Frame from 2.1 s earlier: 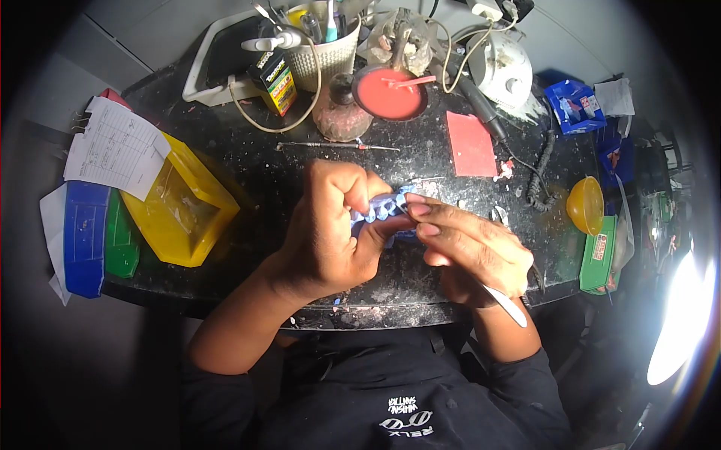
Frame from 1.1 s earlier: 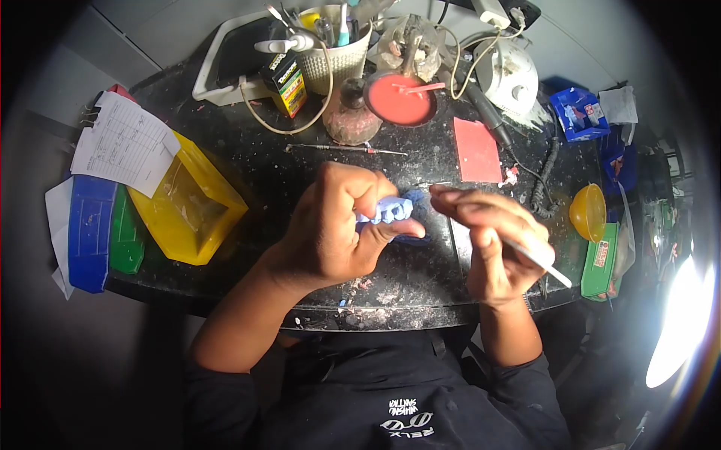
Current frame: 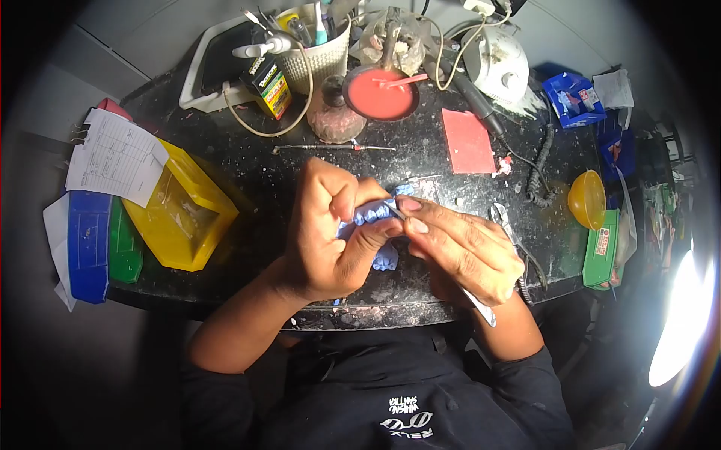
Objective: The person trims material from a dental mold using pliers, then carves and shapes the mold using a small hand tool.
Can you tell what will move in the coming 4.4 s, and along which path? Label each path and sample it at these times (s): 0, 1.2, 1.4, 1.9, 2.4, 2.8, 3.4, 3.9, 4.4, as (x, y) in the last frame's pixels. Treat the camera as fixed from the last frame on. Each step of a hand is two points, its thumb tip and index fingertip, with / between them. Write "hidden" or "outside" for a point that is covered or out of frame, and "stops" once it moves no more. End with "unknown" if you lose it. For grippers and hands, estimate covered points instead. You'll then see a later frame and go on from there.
blue dental mold: (367, 222) (374, 234) (372, 229) (370, 222) (371, 219) (369, 216) (370, 211) (367, 205) (366, 218)
metal carving tool: (442, 264) (452, 271) (450, 268) (503, 212) (472, 205) (466, 205) (462, 209) (463, 208) (481, 234)
left hand: (405, 231)/(352, 206) (407, 236)/(350, 205) (404, 220)/(352, 198) (400, 225)/(342, 202) (406, 226)/(352, 211) (398, 219)/(349, 205) (397, 208)/(356, 192) (400, 206)/(357, 182) (402, 228)/(352, 193)
right hand: (408, 245)/(413, 220) (406, 251)/(413, 224) (411, 244)/(415, 218) (458, 196)/(450, 183) (450, 199)/(426, 192) (446, 199)/(423, 190) (436, 192)/(412, 187) (433, 193)/(413, 187) (434, 227)/(426, 210)

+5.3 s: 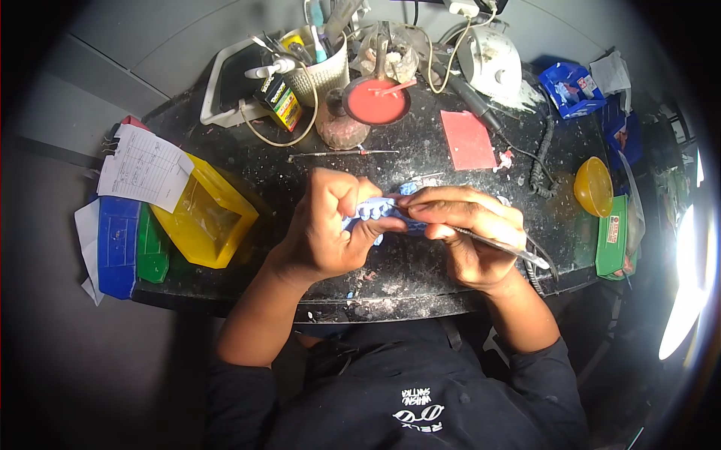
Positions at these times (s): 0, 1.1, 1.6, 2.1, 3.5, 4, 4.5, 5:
blue dental mold: (372, 215) (375, 219) (373, 217) (366, 210) (379, 203) (387, 189) stops
metal carving tool: (472, 235) (469, 239) (451, 256) (493, 206) (460, 210) (486, 201) (478, 207) (477, 191)
left hand: (400, 227)/(353, 202) (402, 228)/(358, 195) (400, 220)/(353, 194) (392, 199)/(359, 175) (391, 197)/(378, 168) (392, 213)/(386, 148) (384, 219)/(387, 153) (382, 217)/(388, 158)
right hand: (418, 230)/(419, 208) (420, 226)/(420, 206) (407, 229)/(409, 207) (451, 170)/(451, 163) (425, 191)/(419, 163) (441, 186)/(439, 165) (431, 195)/(430, 182) (434, 187)/(425, 174)

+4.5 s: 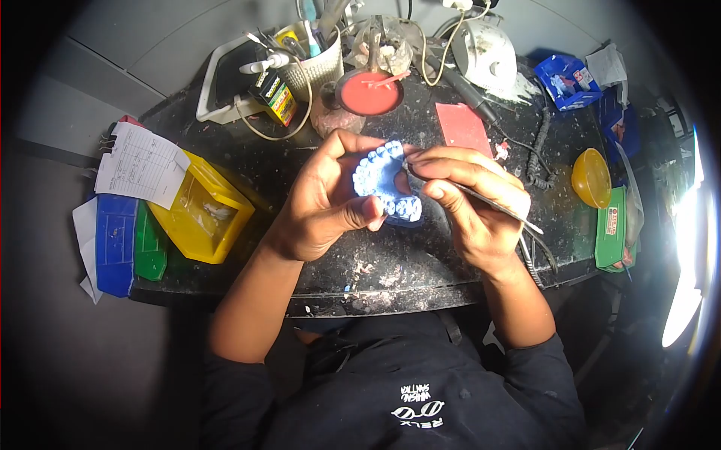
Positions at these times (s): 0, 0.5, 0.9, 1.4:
metal carving tool: (473, 195) (472, 179) (471, 170) (474, 164)
left hand: (378, 207)/(381, 143) (376, 206)/(382, 148) (380, 198)/(383, 148) (381, 185)/(384, 147)
right hand: (425, 184)/(424, 170) (429, 176)/(419, 163) (435, 166)/(421, 155) (441, 161)/(425, 152)

